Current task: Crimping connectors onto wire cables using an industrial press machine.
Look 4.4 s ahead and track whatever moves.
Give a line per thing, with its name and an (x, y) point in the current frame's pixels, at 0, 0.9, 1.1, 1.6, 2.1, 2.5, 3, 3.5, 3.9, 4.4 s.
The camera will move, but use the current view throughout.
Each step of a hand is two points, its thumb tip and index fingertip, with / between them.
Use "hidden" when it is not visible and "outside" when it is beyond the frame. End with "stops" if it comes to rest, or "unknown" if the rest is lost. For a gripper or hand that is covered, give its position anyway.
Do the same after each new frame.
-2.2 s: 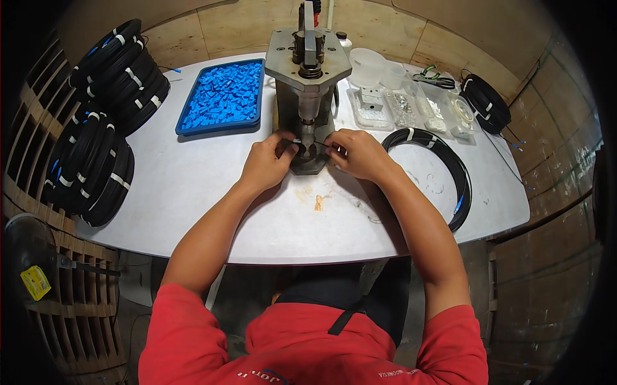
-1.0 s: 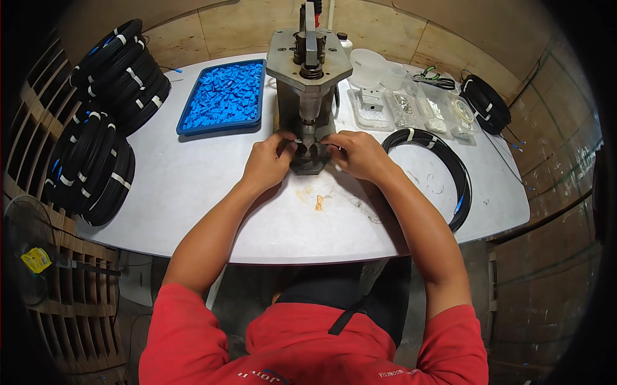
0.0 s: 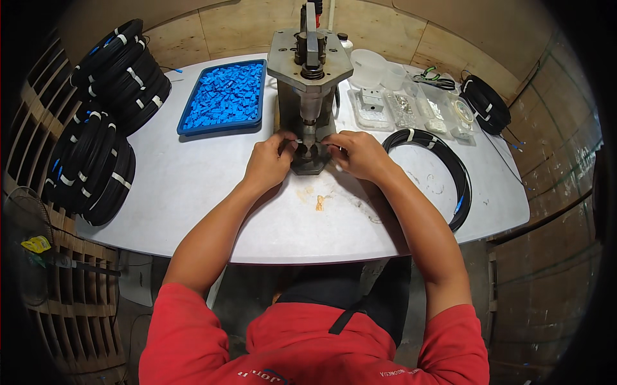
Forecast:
left hand: (293, 145)/(292, 141) (292, 145)/(293, 141) (293, 146)/(293, 143) (297, 154)/(295, 149) (299, 160)/(296, 158) stops
right hand: (332, 151)/(326, 143) (333, 151)/(327, 143) (333, 154)/(329, 146) (336, 162)/(333, 155) (338, 168)/(336, 161) stops

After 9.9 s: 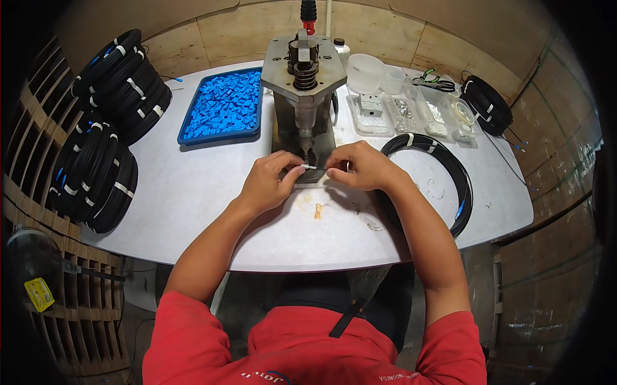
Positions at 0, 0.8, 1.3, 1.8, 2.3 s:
left hand: (302, 170)/(300, 165) (304, 172)/(303, 168) (304, 171)/(301, 168) (318, 184)/(318, 170) (318, 177)/(320, 169)
right hand: (332, 173)/(331, 169) (332, 175)/(332, 174) (330, 175)/(330, 172) (335, 179)/(332, 173) (374, 187)/(376, 173)

